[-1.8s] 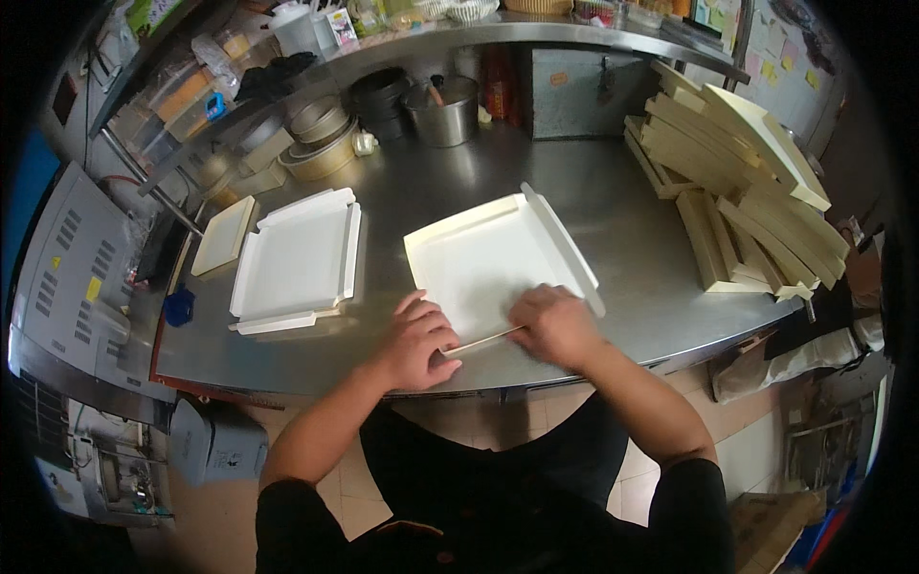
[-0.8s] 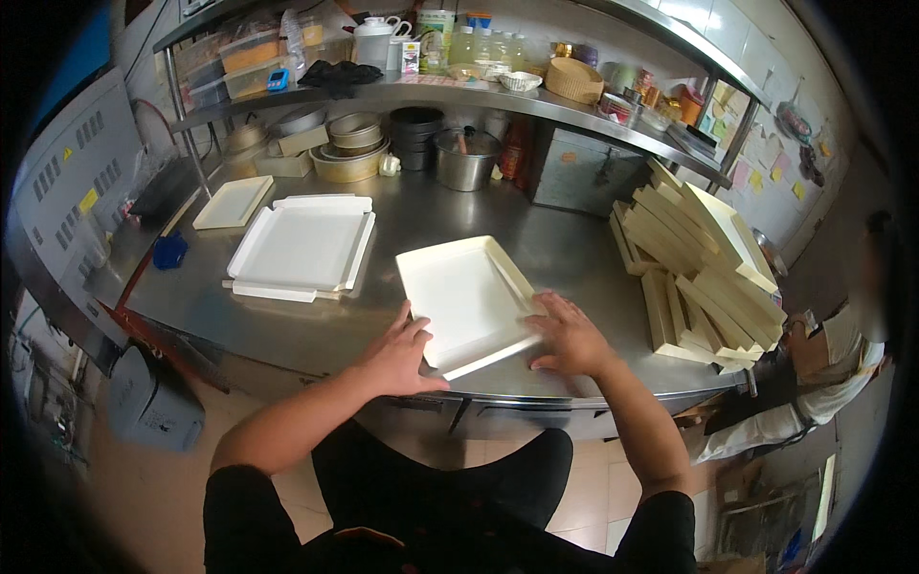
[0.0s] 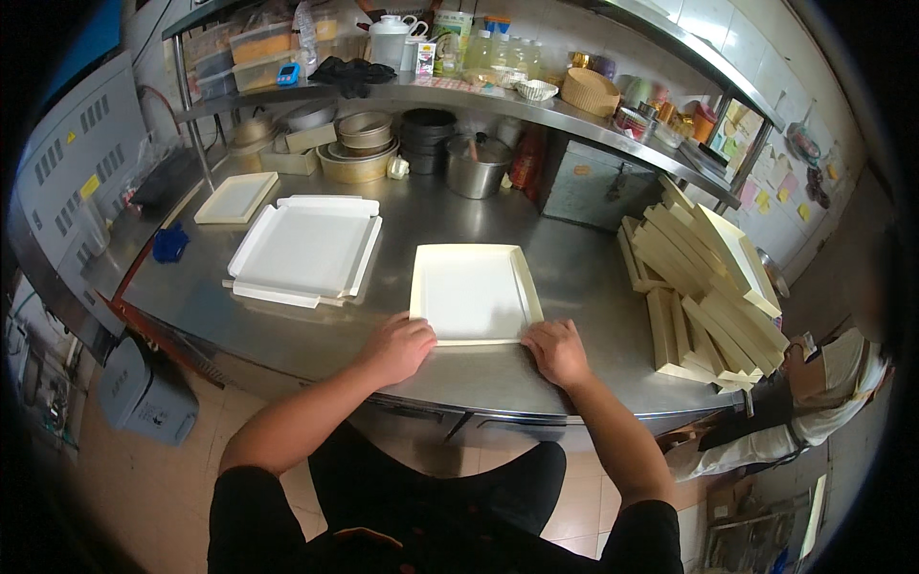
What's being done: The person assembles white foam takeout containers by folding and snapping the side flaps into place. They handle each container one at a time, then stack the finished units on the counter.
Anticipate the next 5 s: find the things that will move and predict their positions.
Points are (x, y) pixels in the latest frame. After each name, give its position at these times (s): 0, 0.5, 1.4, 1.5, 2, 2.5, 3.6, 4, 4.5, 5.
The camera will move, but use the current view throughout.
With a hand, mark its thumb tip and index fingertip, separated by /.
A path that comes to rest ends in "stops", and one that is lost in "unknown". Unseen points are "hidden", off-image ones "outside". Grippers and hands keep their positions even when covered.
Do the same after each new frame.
cream and white folding tray: (472, 294) (481, 283) (462, 283) (465, 282) (455, 281) (450, 288) (461, 290) (466, 288) (460, 282) (468, 278)
left hand: (433, 343)/(430, 341) (427, 329)/(434, 322) (432, 352)/(436, 333) (435, 352)/(439, 329) (428, 348)/(429, 326) (436, 362)/(438, 343) (439, 367)/(433, 353) (432, 346)/(428, 337) (449, 329)/(456, 327) (462, 350)/(459, 336)
right hand: (524, 345)/(525, 335) (461, 331)/(461, 322) (445, 359)/(453, 345) (446, 360)/(454, 344) (460, 351)/(461, 331) (454, 361)/(454, 349) (454, 365)/(457, 352) (455, 344)/(461, 332) (470, 350)/(473, 326) (473, 351)/(477, 324)

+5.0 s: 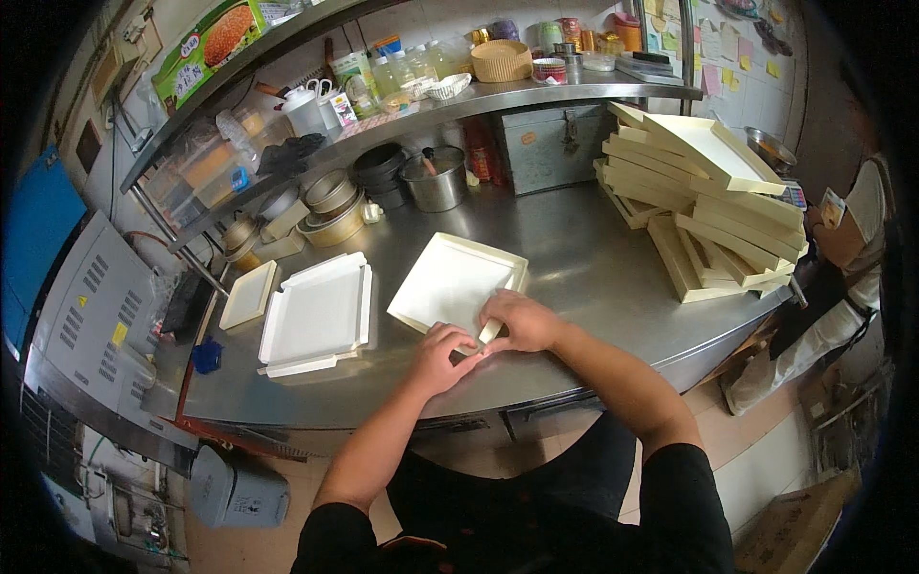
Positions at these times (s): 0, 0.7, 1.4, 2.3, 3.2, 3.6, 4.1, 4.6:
cream and white folding tray: (459, 288) (469, 293) (467, 299) (463, 304) (463, 303) (462, 305) (475, 295) (400, 265)
left hand: (479, 356)/(472, 345) (468, 359)/(471, 338) (473, 376)/(455, 356) (468, 383)/(461, 373) (471, 384)/(462, 376) (475, 389)/(467, 382) (464, 366)/(460, 357) (364, 311)/(362, 298)
right hand: (490, 354)/(485, 327) (489, 352)/(481, 333) (488, 375)/(479, 359) (482, 381)/(473, 372) (487, 383)/(481, 376) (490, 386)/(485, 373) (499, 345)/(499, 336) (509, 319)/(499, 297)

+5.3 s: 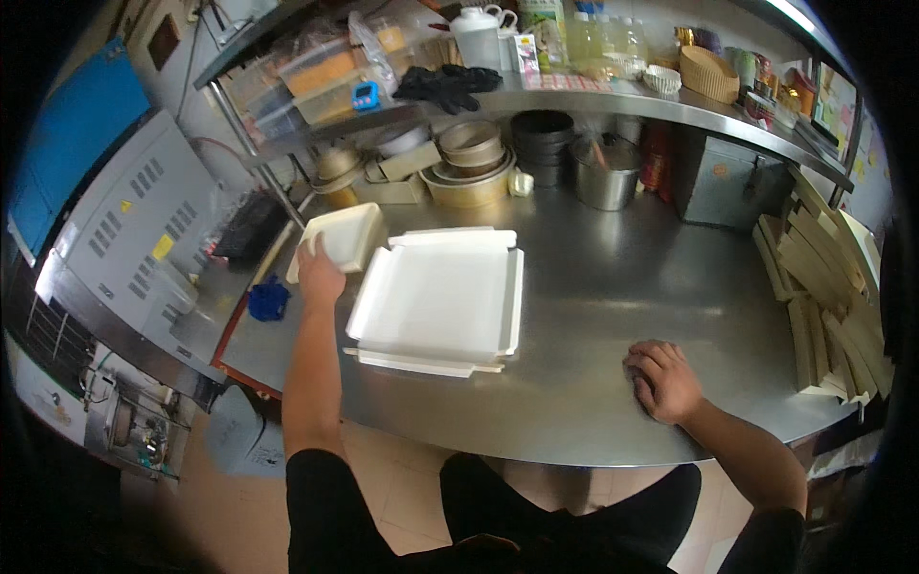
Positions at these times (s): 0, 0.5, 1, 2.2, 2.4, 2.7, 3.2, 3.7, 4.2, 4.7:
white folding tray with flaps: (437, 300) (443, 293) (569, 309) (674, 298) (666, 291) (667, 295) (664, 300) (640, 305) stops
left hand: (337, 264)/(330, 242) (440, 367)/(442, 353) (603, 338)/(603, 327) (596, 332)/(597, 320) (603, 331)/(601, 322) (605, 344)/(612, 327) (609, 370)/(621, 346) (614, 385)/(618, 375) (614, 395)/(613, 379) (616, 397)/(617, 380)
right hand: (643, 386)/(633, 363) (639, 380)/(630, 360) (649, 369)/(656, 342) (638, 348)/(632, 338) (643, 350)/(638, 337) (644, 349)/(639, 337) (634, 369)/(635, 361) (632, 387)/(638, 366) (631, 406)/(636, 388) (634, 408)/(633, 394)

